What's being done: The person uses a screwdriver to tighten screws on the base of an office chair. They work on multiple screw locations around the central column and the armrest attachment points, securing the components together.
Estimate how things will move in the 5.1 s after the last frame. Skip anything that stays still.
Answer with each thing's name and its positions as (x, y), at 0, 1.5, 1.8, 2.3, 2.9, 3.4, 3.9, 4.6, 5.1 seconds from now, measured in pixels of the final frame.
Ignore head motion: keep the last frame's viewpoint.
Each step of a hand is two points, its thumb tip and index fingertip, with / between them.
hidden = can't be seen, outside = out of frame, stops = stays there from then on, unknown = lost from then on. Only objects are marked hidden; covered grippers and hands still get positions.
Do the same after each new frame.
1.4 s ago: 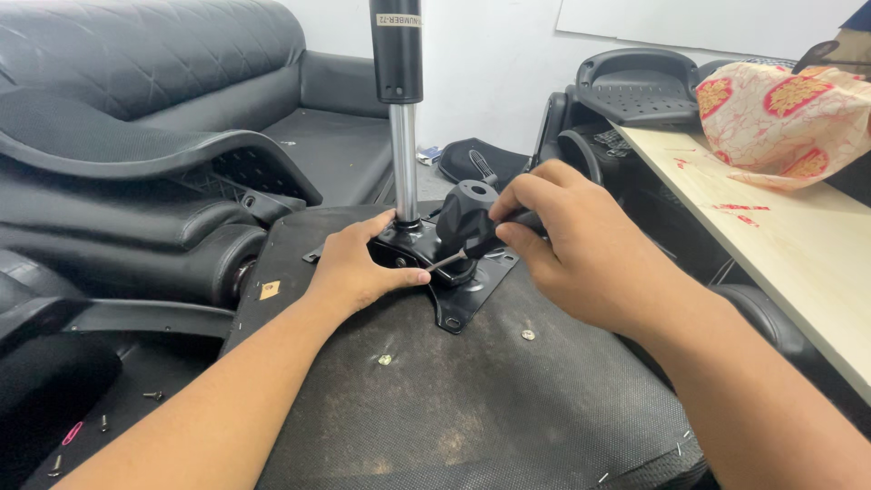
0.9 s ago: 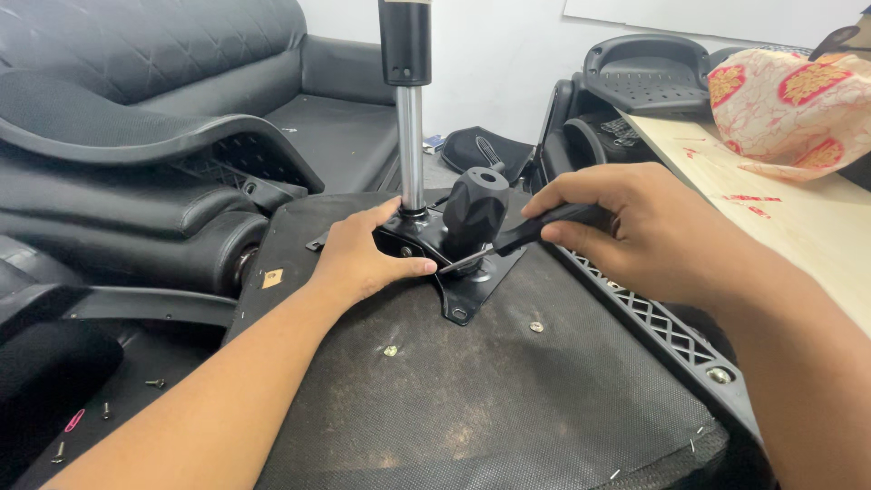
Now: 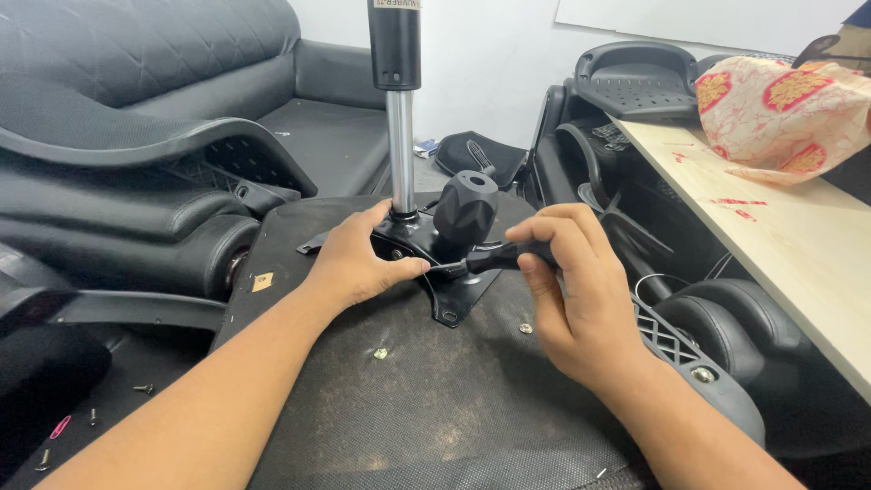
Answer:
black-handled screwdriver: (498, 256) (499, 262) (502, 257) (493, 256) (496, 267) (499, 285) (489, 290) (501, 299) (506, 304)
left hand: (426, 271)/(387, 202) (432, 274)/(388, 201) (431, 273)/(389, 202) (427, 282)/(386, 201) (422, 288)/(384, 198) stops
right hand: (527, 256)/(521, 235) (529, 262)/(521, 249) (527, 261)/(521, 238) (521, 260)/(510, 240) (522, 266)/(518, 251) (520, 303)/(514, 277) (508, 321)/(499, 296) (523, 303)/(525, 299) (531, 298)/(530, 298)

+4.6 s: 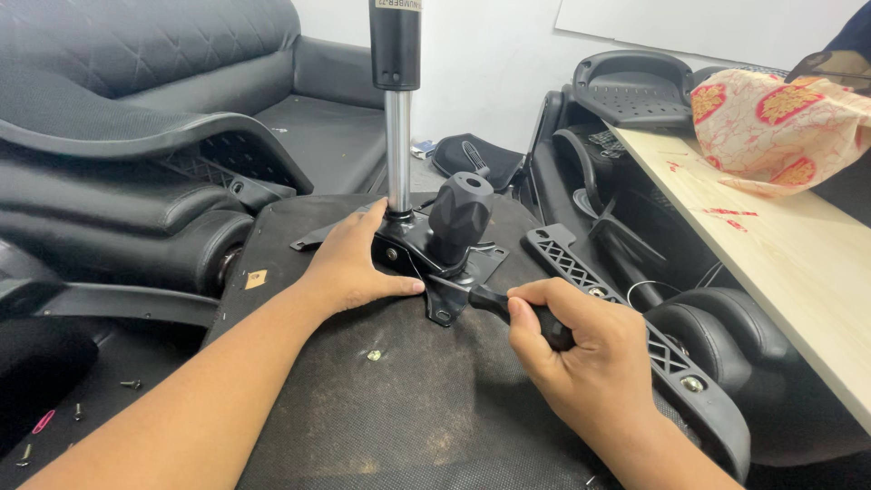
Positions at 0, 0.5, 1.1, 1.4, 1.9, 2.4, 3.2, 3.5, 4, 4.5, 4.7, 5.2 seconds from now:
black-handled screwdriver: (497, 304) (501, 308) (507, 309) (503, 302) (499, 288) (504, 280) (525, 231) (523, 212) (479, 285) (431, 322) (445, 262) (504, 219)
right hand: (519, 308)/(520, 304) (527, 303)/(525, 303) (537, 302)/(535, 306) (529, 297)/(527, 295) (507, 299)/(522, 279) (518, 287)/(544, 253) (532, 177)/(550, 164) (498, 213)/(491, 214) (480, 266)/(461, 265) (433, 336)/(428, 307) (447, 276)/(450, 254) (487, 218)/(485, 217)

